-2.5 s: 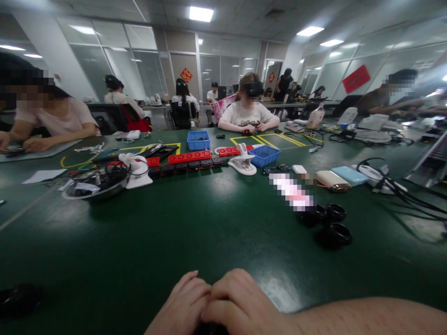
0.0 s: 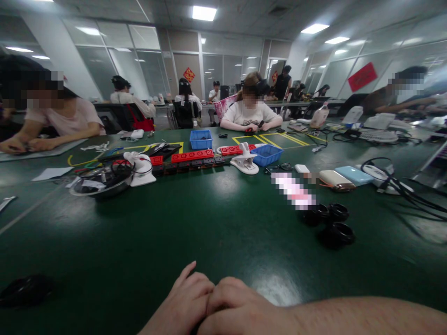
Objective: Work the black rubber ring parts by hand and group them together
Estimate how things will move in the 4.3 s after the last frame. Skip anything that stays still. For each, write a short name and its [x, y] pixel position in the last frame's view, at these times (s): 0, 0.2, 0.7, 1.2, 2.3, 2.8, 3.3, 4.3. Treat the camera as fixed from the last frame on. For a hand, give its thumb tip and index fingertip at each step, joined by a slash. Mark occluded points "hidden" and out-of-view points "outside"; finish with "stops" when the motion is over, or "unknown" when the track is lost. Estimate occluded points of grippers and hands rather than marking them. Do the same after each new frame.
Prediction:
black threaded ring fitting: hidden hidden hidden hidden [210, 320] [208, 327] [210, 319] outside
left hand: [214, 327]/[222, 315] [209, 316]/[226, 308] [212, 326]/[223, 310] [212, 331]/[222, 315] [216, 330]/[230, 314] [214, 331]/[226, 298] [215, 320]/[228, 316] outside/[217, 331]
right hand: outside outside outside/[203, 334] outside outside outside/[208, 322] outside outside

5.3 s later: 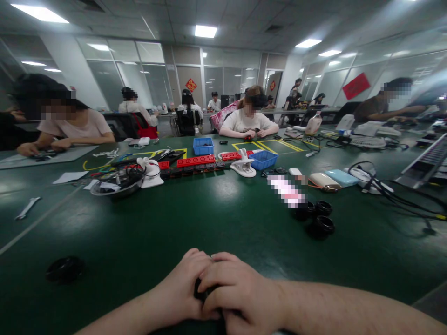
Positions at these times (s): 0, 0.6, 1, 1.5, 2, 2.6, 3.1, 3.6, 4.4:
black threaded ring fitting: [210, 298] [216, 288] [214, 295] [220, 294] [219, 302] [220, 299] [209, 301] [219, 301] [218, 304]
left hand: [222, 317]/[217, 288] [224, 304]/[219, 281] [211, 311]/[217, 289] [222, 321]/[229, 278] [222, 318]/[224, 294] [225, 317]/[225, 294] [219, 320]/[220, 301] [221, 319]/[221, 288] [218, 325]/[225, 281]
right hand: [224, 317]/[210, 318] [201, 321]/[209, 274] [215, 311]/[202, 297] [216, 328]/[203, 275] [217, 325]/[203, 296] [210, 324]/[210, 286] [214, 327]/[207, 317] [210, 325]/[207, 294] outside/[194, 313]

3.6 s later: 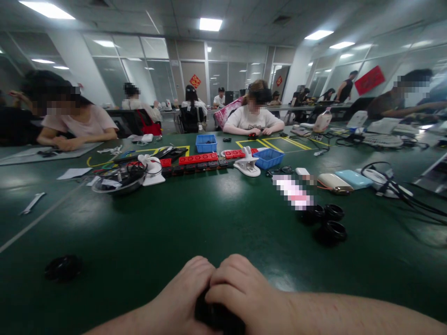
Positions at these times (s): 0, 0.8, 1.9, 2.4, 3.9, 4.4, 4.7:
black threaded ring fitting: [218, 314] [217, 317] [225, 328] [213, 312] [209, 318] [210, 324] [217, 319]
left hand: [220, 331]/[221, 297] outside/[225, 290] outside/[225, 291] outside/[219, 295] outside/[227, 297] outside/[226, 311] outside/[229, 302]
right hand: outside/[205, 306] outside/[190, 332] outside/[193, 327] outside/[199, 310] outside/[195, 319] outside/[193, 319] outside/[197, 303]

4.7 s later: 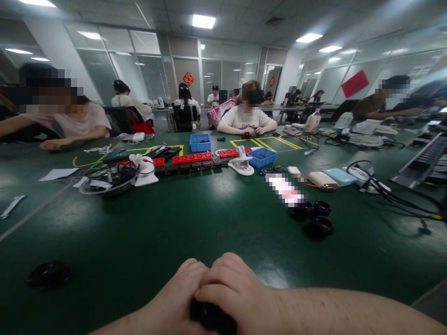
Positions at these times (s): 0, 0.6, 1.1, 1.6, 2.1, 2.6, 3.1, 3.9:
black threaded ring fitting: [213, 315] [208, 322] [212, 312] [208, 315] [213, 305] [207, 307] [212, 307] [213, 310]
left hand: outside/[224, 298] outside/[228, 305] [218, 332]/[221, 302] [211, 331]/[218, 308] [214, 328]/[216, 295] outside/[227, 286] [215, 330]/[216, 298] outside/[219, 302]
right hand: outside/[193, 300] outside/[191, 332] outside/[194, 296] outside/[193, 327] outside/[197, 294] outside/[192, 330] outside/[201, 298] outside/[199, 299]

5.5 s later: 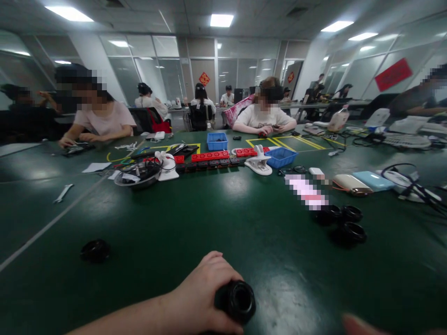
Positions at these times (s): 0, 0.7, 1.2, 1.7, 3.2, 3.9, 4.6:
black threaded ring fitting: [235, 301] [234, 303] [234, 299] [234, 294] [220, 293] [219, 296] [226, 296]
left hand: [242, 328]/[245, 292] [244, 334]/[244, 293] [241, 330]/[246, 289] [241, 312]/[236, 287] [232, 308]/[240, 280] [231, 308]/[238, 292] [231, 304]/[241, 281]

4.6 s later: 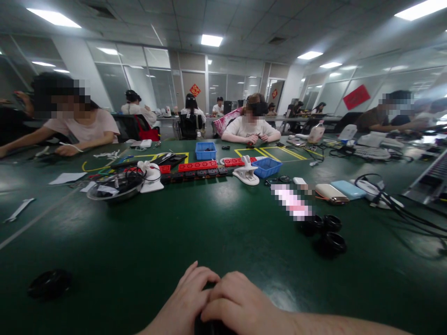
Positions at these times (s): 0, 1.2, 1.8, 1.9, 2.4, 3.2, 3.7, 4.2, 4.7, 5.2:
black threaded ring fitting: [211, 325] [204, 331] [215, 321] [216, 327] [217, 333] outside [218, 327] [205, 333] [220, 328] outside
left hand: [216, 334]/[228, 304] outside/[236, 315] outside/[225, 294] outside/[224, 307] outside/[227, 310] outside/[229, 318] outside/[221, 316] outside/[224, 325] outside/[223, 313] outside/[221, 333]
right hand: outside/[199, 319] outside outside/[204, 300] outside/[202, 306] outside/[201, 319] outside outside/[204, 308] outside outside/[207, 304] outside

